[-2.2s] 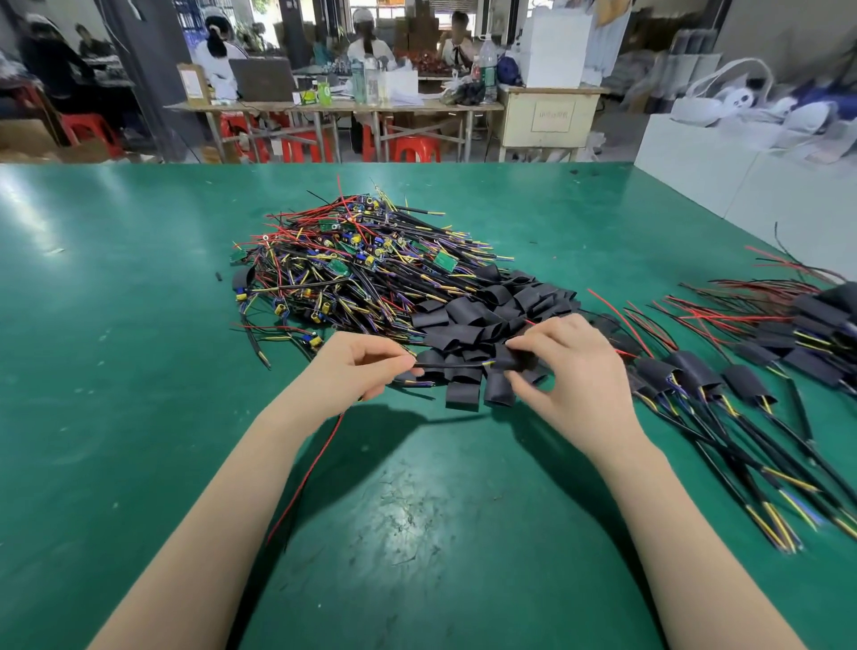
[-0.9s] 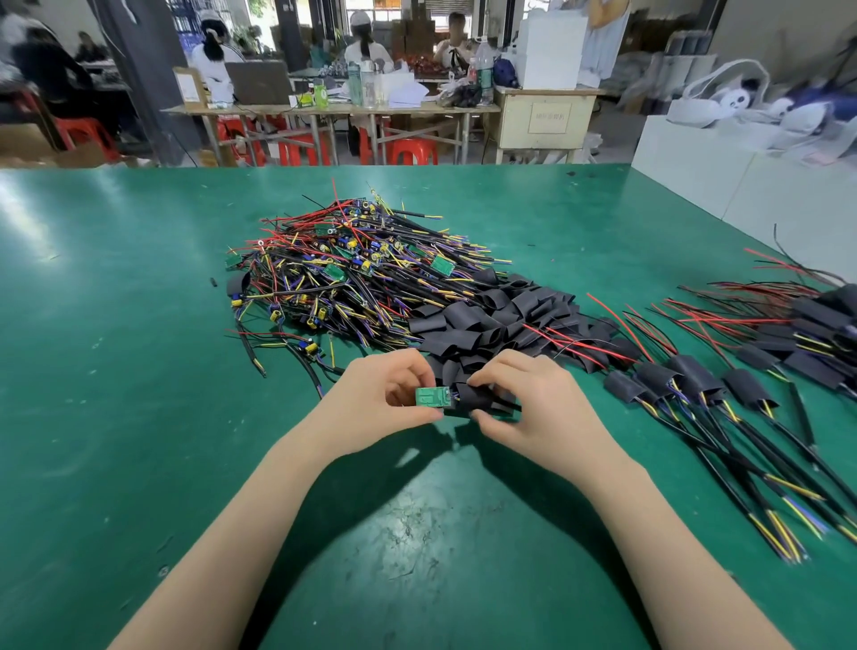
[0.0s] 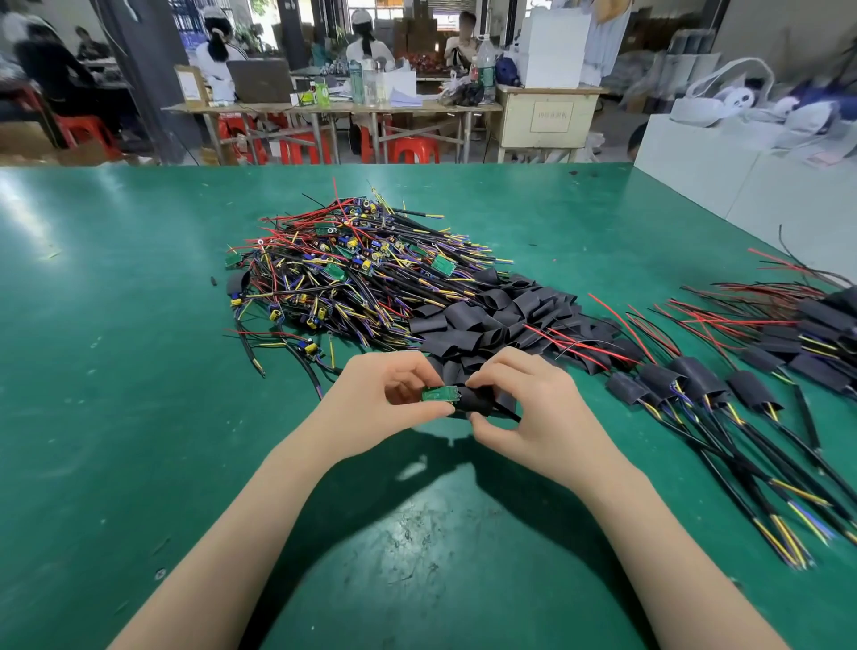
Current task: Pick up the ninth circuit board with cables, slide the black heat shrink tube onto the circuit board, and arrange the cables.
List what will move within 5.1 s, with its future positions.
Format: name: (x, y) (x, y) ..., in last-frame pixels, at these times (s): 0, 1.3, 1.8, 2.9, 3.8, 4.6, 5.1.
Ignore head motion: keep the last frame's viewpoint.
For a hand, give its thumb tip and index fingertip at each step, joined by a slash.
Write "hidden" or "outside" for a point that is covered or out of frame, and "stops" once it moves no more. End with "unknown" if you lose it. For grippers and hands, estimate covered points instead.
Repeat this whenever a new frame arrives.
green circuit board with cables: (442, 395) (442, 395) (448, 396) (454, 393) (449, 377) (453, 388) (454, 389)
black heat shrink tube: (475, 399) (472, 395) (473, 400) (465, 396) (457, 377) (465, 390) (464, 392)
left hand: (450, 408)/(439, 394) (449, 411)/(442, 393) (447, 401)/(451, 387) (440, 386)/(442, 390) (430, 368)/(439, 364) (431, 383)/(439, 377) (433, 390)/(439, 378)
right hand: (474, 415)/(473, 391) (466, 418)/(460, 382) (465, 417)/(459, 387) (457, 411)/(461, 384) (452, 396)/(452, 368) (461, 405)/(459, 375) (459, 408)/(463, 369)

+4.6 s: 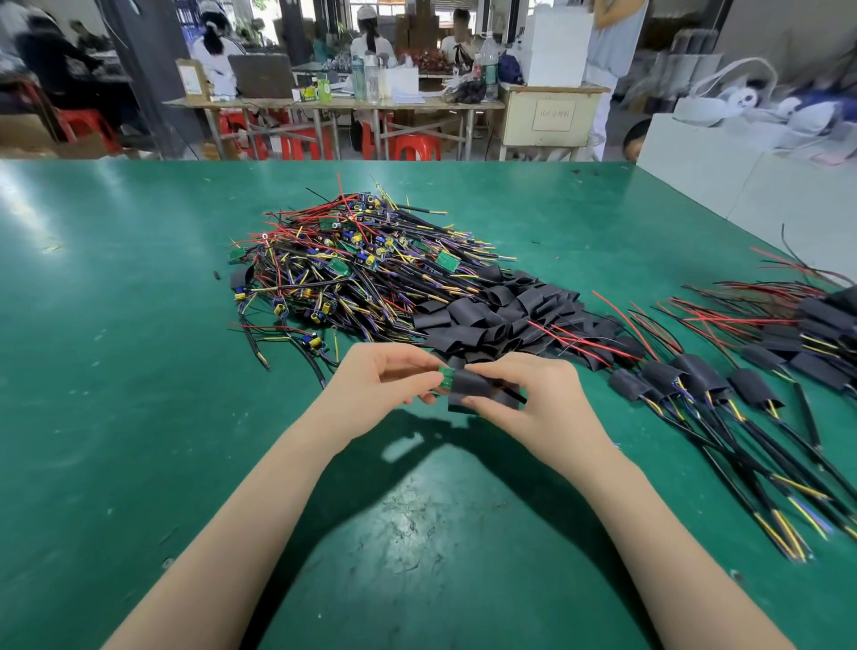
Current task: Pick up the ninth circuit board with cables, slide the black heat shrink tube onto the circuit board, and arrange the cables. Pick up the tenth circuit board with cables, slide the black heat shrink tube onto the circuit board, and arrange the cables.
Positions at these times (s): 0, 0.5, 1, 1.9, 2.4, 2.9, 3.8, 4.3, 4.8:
green circuit board with cables: (458, 382) (459, 384) (460, 376) (462, 365) (461, 378) (474, 367) (722, 387) stops
black heat shrink tube: (470, 385) (470, 386) (467, 376) (464, 365) (465, 378) (481, 367) (722, 386) stops
left hand: (435, 377)/(444, 372) (437, 385)/(443, 373) (436, 374)/(443, 365) (448, 355)/(473, 364) unknown
right hand: (465, 400)/(464, 369) (463, 402)/(468, 364) (458, 400)/(470, 345) (473, 365)/(461, 333) (462, 387)/(453, 361) (471, 377)/(470, 361) (576, 351)/(583, 332) (484, 409)/(502, 394) (512, 408)/(505, 388)

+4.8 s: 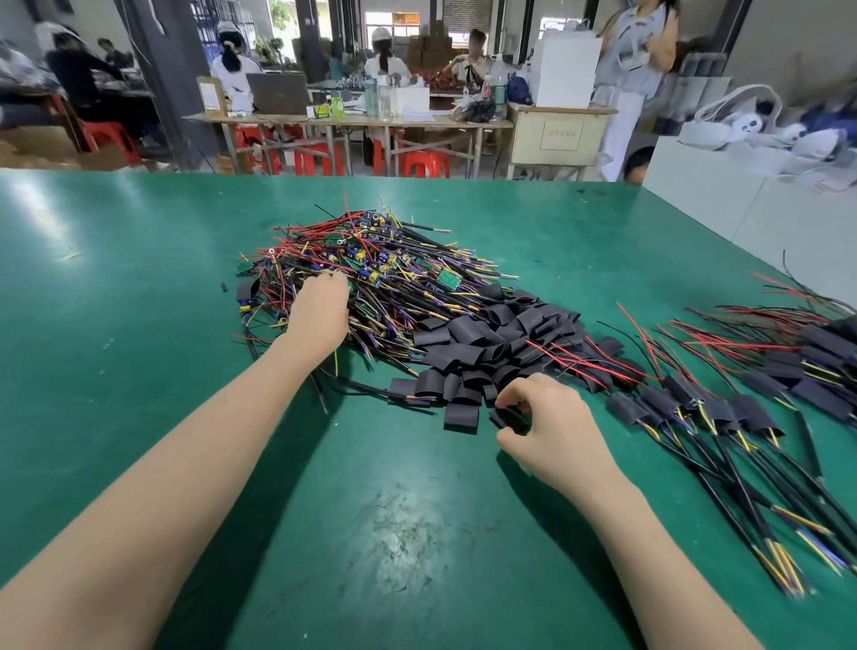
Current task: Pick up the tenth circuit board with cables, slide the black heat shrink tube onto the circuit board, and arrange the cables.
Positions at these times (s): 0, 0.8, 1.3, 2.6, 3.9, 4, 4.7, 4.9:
green circuit board with cables: hidden (356, 264) (346, 289) (360, 338) (416, 380) (423, 387) stops
black heat shrink tube: (510, 417) (514, 417) (511, 416) (521, 375) (464, 391) (458, 392) stops
left hand: (336, 306)/(335, 291) (370, 283)/(358, 266) (355, 292)/(347, 277) (366, 348)/(365, 338) (424, 395)/(416, 372) (427, 400)/(424, 382) (426, 397)/(435, 373) (425, 395)/(434, 373)
right hand: (507, 428)/(501, 408) (511, 427)/(501, 402) (496, 426)/(510, 389) (523, 392)/(511, 338) (469, 412)/(460, 352) (466, 414)/(455, 357) (464, 416)/(457, 367) (465, 417)/(455, 375)

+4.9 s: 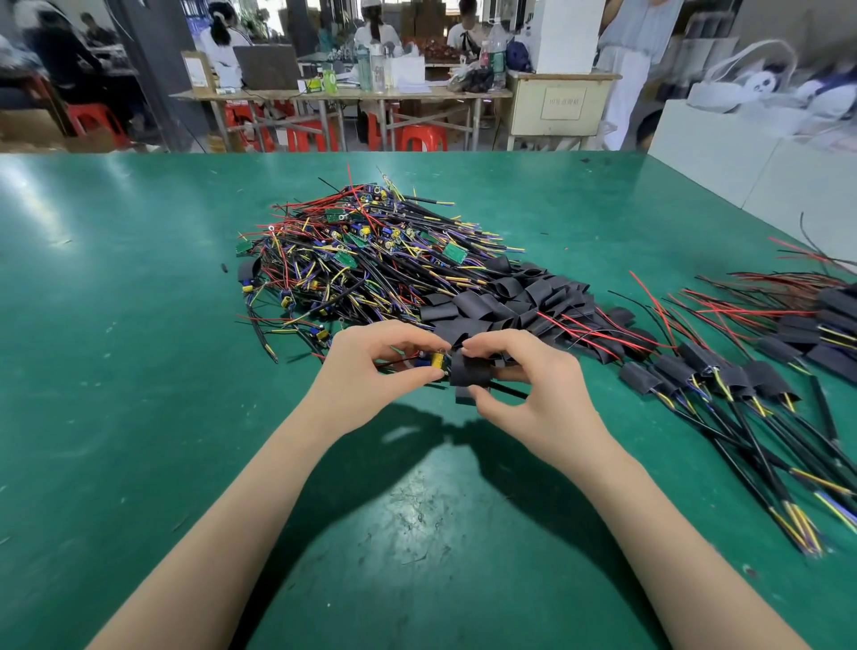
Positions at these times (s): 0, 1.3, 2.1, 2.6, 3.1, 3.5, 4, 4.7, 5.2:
green circuit board with cables: (437, 362) (437, 363) (438, 365) (439, 363) (446, 368) (451, 362) (447, 361) (454, 360) (457, 361)
left hand: (438, 368)/(446, 345) (432, 372)/(441, 352) (436, 383)/(440, 351) (431, 382)/(442, 347) (432, 382)/(432, 357) (438, 377)/(438, 352) (433, 375)/(433, 352) (438, 374)/(438, 348) (441, 374)/(442, 353)
right hand: (478, 389)/(468, 347) (471, 387)/(470, 347) (477, 379)/(470, 349) (471, 381)/(465, 348) (466, 392)/(459, 352) (455, 390)/(468, 334) (455, 391)/(473, 382) (481, 354)/(472, 370) (479, 374)/(472, 344)

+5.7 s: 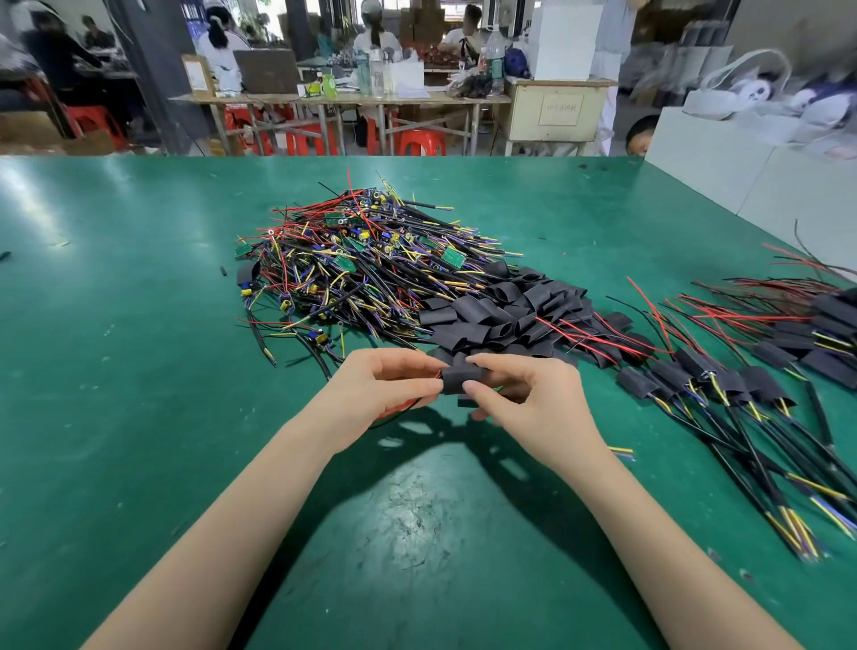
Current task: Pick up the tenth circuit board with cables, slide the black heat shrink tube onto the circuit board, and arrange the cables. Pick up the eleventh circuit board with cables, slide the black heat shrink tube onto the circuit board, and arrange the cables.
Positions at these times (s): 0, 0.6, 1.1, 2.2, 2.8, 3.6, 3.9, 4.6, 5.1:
green circuit board with cables: (459, 379) (726, 319) (721, 363) stops
black heat shrink tube: (462, 379) (726, 318) (721, 362) stops
green circuit board with cables: hidden hidden hidden hidden (337, 227) (326, 294) (356, 376) (343, 345) (339, 344)
black heat shrink tube: hidden hidden hidden (514, 360) (514, 360) (514, 360) (518, 365) (506, 358) (515, 330)
left hand: (443, 389)/(449, 369) (405, 337)/(420, 336) (373, 318)/(377, 303) (338, 257)/(336, 242) (338, 233)/(329, 215) (336, 314)/(334, 293) (371, 398)/(366, 381) (371, 330)/(378, 334) (361, 336)/(369, 338)
right hand: (469, 386)/(462, 366) (710, 313)/(734, 318) (573, 335)/(574, 325) (513, 367)/(520, 355) (510, 361)/(514, 355) (504, 366)/(520, 359) (501, 365)/(520, 358) (500, 361)/(510, 347) (518, 345)/(517, 320)

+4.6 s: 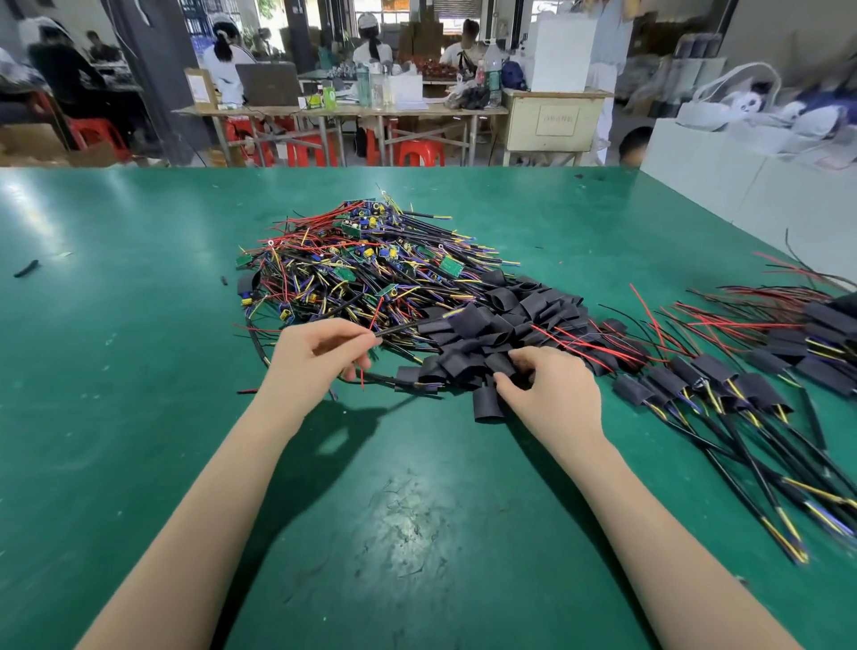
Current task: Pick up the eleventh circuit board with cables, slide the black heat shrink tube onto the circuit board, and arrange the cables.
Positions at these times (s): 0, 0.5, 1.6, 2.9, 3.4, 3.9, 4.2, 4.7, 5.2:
green circuit board with cables: (341, 354) (337, 352) (343, 369) (409, 419) (418, 407) (435, 405) (439, 396) (441, 398) (440, 390)
black heat shrink tube: (503, 366) (511, 338) (482, 376) (483, 402) (468, 413) (465, 413) (467, 403) stops
left hand: (369, 338)/(376, 342) (359, 344)/(367, 346) (370, 358)/(374, 371) (411, 434)/(419, 405) (421, 422)/(427, 401) (423, 412)/(431, 395) (424, 402)/(432, 387) (426, 407)/(434, 390) (427, 399)/(430, 386)
right hand: (498, 369)/(507, 355) (515, 353)/(513, 329) (491, 391)/(485, 366) (483, 418)/(473, 398) (466, 427)/(458, 410) (464, 428)/(454, 410) (468, 420)/(457, 398) (475, 426)/(459, 399) (460, 423)/(461, 388)

